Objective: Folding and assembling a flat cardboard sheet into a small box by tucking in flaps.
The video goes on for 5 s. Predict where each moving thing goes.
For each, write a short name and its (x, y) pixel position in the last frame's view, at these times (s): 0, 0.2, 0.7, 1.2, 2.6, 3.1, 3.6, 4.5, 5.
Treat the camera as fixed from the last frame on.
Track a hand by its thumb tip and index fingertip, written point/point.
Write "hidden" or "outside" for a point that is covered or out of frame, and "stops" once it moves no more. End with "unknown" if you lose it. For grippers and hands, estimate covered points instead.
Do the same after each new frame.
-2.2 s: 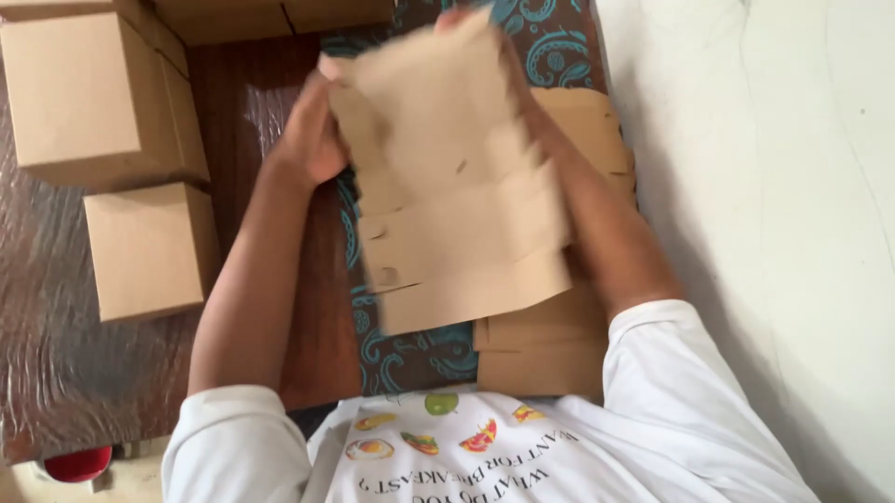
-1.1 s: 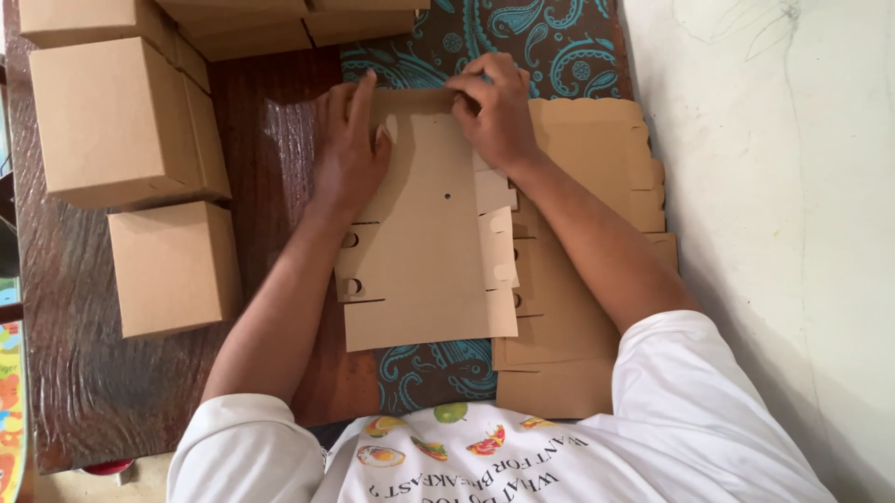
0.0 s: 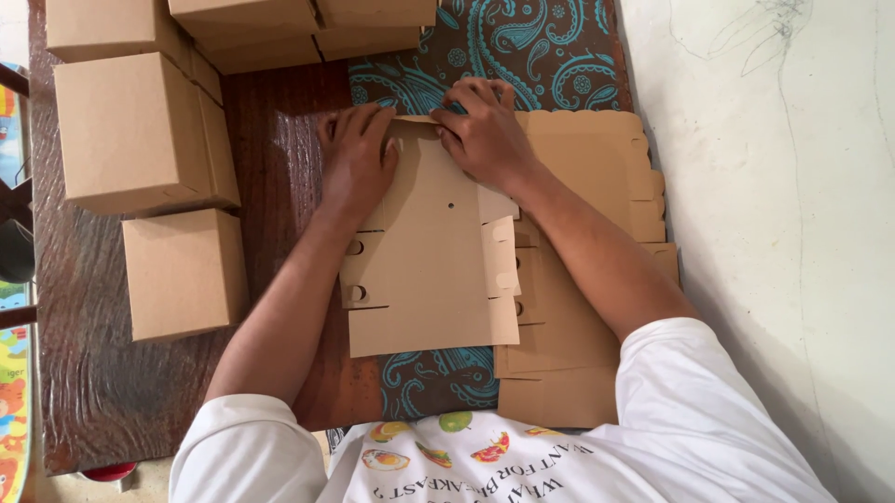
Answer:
left hand: (391, 142)/(393, 114) (390, 141)/(394, 114) (392, 140)/(395, 116) (391, 142)/(396, 117) (408, 153)/(406, 130) (408, 154)/(407, 131) (393, 145)/(393, 136) (383, 140)/(383, 108) (467, 229)/(469, 172)
right hand: (441, 125)/(433, 117) (440, 123)/(433, 116) (434, 126)/(431, 116) (433, 125)/(433, 119) (428, 141)/(432, 138) (428, 139)/(426, 133) (460, 121)/(465, 128) (465, 110)/(453, 100) (471, 97)/(463, 90)

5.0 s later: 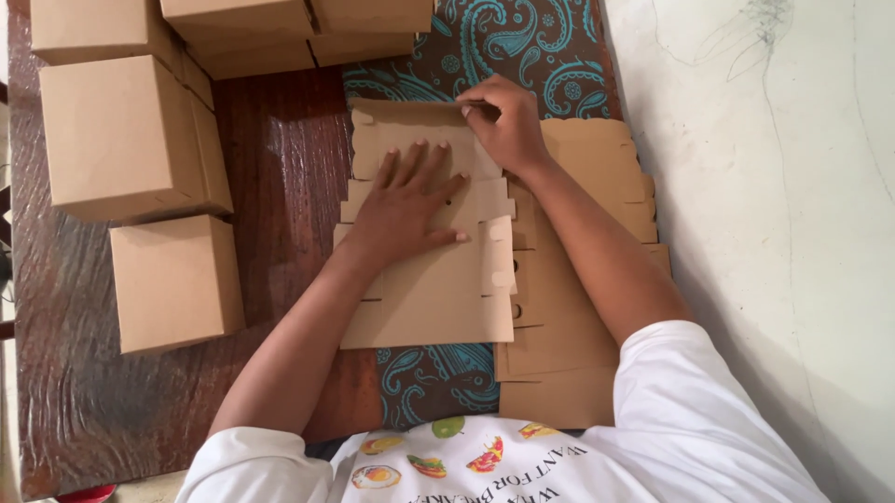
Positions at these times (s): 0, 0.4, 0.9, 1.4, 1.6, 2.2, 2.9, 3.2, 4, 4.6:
die-cut brown cardboard box blank: (427, 224) (416, 207) (412, 210) (419, 217) (421, 218) (424, 222) (413, 209) (408, 193) (408, 172) (402, 165)
left hand: (465, 236)/(465, 178) (445, 191)/(421, 149) (451, 253)/(443, 225) (404, 191)/(401, 156) (408, 187)/(402, 152) (388, 177)/(368, 160) (328, 152)/(319, 143) (344, 145)/(330, 139) (324, 132)/(305, 144) (349, 154)/(355, 142)
right hand: (467, 105)/(459, 98) (469, 126)/(456, 125) (446, 143)/(435, 136) (431, 159)/(422, 152) (432, 159)/(415, 146) (449, 143)/(443, 141) (471, 107)/(465, 111) (432, 201)/(408, 137) (473, 96)/(501, 89) (444, 277)/(401, 204)

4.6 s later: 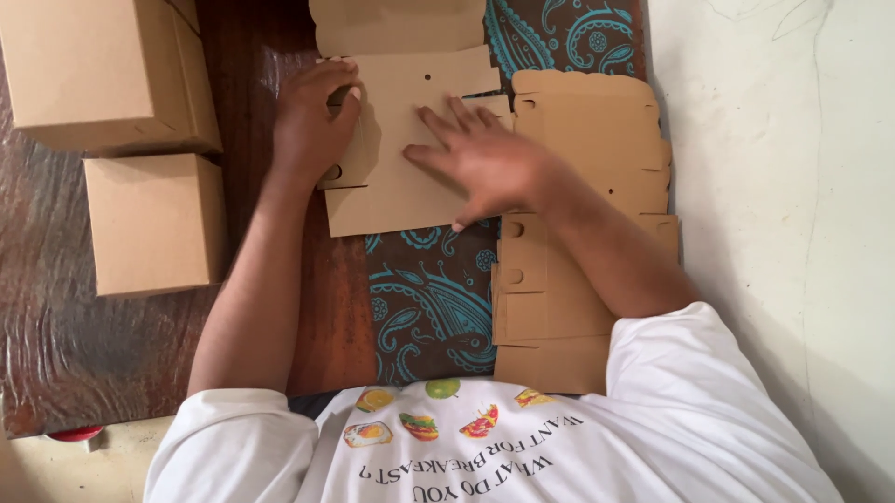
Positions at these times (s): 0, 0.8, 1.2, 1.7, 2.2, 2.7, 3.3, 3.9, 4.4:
die-cut brown cardboard box blank: (410, 109) (402, 99) (404, 98) (407, 94) (427, 50) (412, 60) (417, 57) (418, 61) (432, 63)
left hand: (353, 92)/(360, 78) (342, 74)/(349, 99) (346, 77)/(357, 76) (322, 58)/(355, 81) (346, 92)/(340, 64) (356, 102)/(326, 45) (365, 104)/(343, 62) (364, 101)/(342, 55) (329, 104)/(339, 75)
right hand: (449, 233)/(407, 152) (391, 176)/(407, 122) (466, 174)/(452, 113) (504, 132)/(500, 135) outside/(544, 10) (428, 120)/(410, 103) (412, 152)/(395, 125) (494, 129)/(496, 116) (568, 87)/(562, 40)

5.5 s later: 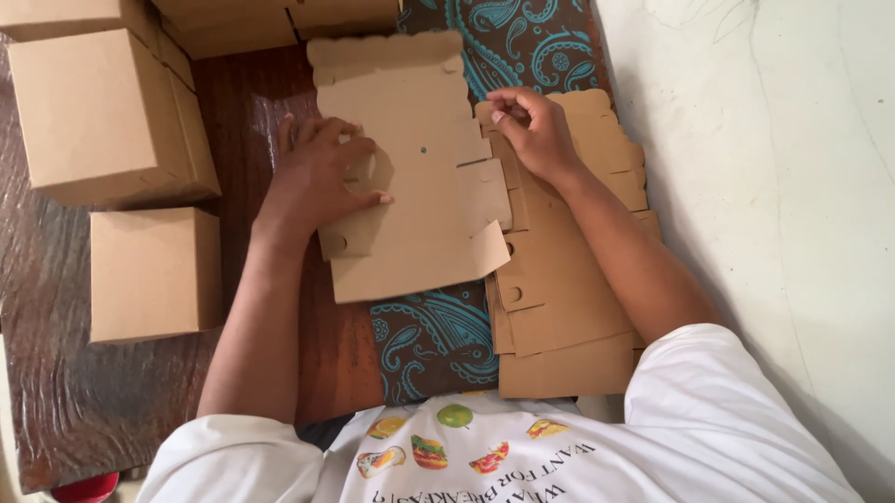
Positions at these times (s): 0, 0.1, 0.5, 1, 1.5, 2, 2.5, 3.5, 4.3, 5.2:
die-cut brown cardboard box blank: (406, 168) (406, 172) (409, 185) (411, 187) (412, 192) (411, 194) (412, 193) (415, 200) stops
left hand: (386, 203)/(372, 152) (391, 201)/(370, 150) (398, 200)/(384, 132) (399, 185)/(399, 142) (450, 161)/(448, 117) (463, 159)/(459, 117) (461, 161)/(460, 121) (444, 154)/(443, 115) (441, 149)/(443, 87) (440, 152)/(446, 94)
right hand: (497, 114)/(487, 100) (494, 112)/(487, 100) (470, 68)/(474, 31) (447, 43)/(437, 34) (442, 54)/(439, 54) (446, 44)/(437, 32) (433, 45)/(431, 41) (438, 89)/(437, 79) (446, 100)/(440, 38) (448, 102)/(439, 27)

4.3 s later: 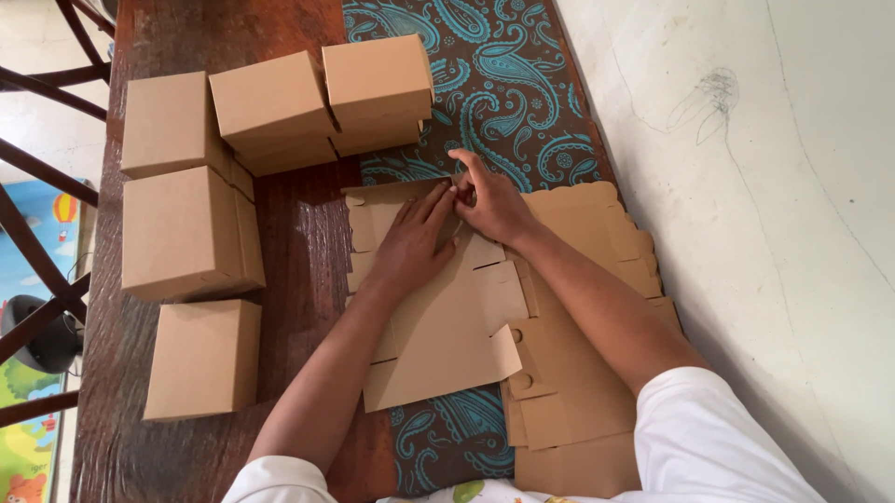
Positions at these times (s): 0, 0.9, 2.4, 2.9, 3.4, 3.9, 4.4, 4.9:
left hand: (454, 244)/(454, 191) (454, 245)/(458, 196) (456, 240)/(455, 203) (451, 242)/(450, 215) (456, 240)/(459, 200) (408, 215)/(399, 195) (410, 216)/(381, 180) (409, 218)/(397, 187)
right hand: (458, 201)/(450, 154) (460, 203)/(449, 146) (458, 195)/(447, 173) (475, 184)/(452, 168) (471, 184)/(459, 175) (467, 187)/(455, 174) (463, 196)/(447, 174) (450, 208)/(437, 180)

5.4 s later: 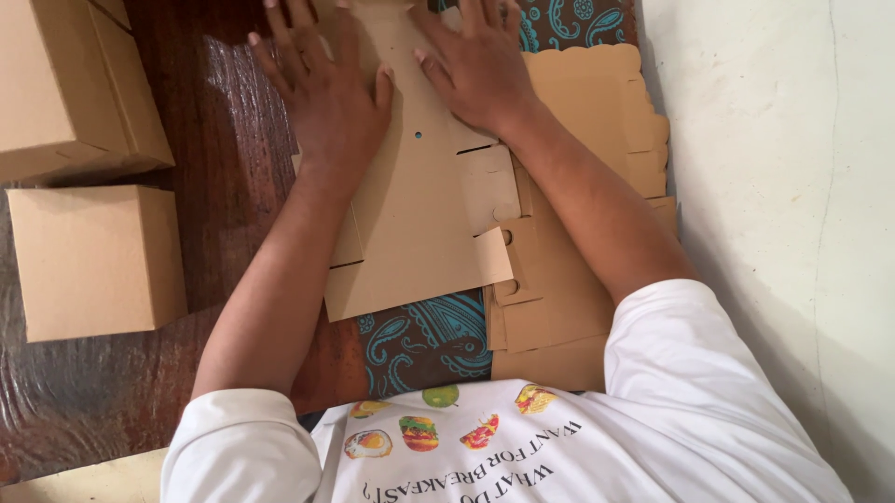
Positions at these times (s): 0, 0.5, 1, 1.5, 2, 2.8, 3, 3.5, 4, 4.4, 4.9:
die-cut brown cardboard box blank: (396, 154) (398, 151) (400, 148) (399, 149) (399, 148) (382, 135) (382, 132) (400, 129) stops
left hand: (384, 66)/outside (329, 53)/outside (331, 53)/(338, 58) (334, 71)/(340, 64) (354, 100)/(344, 63) (313, 145)/(269, 88) (310, 145)/(278, 88) (365, 169)/(361, 136) (365, 171)/(367, 135) (366, 171)/(366, 135) (341, 147)/(324, 111)
right hand: (420, 50)/(409, 11) (453, 33)/(464, 13) (475, 21)/(481, 22) (450, 33)/(434, 23) (441, 59)/(414, 36) (467, 64)/(472, 27) (468, 82)/(466, 41) (446, 123)/(435, 97) (468, 97)/(452, 94) (458, 113)/(439, 111) (507, 86)/(492, 82)

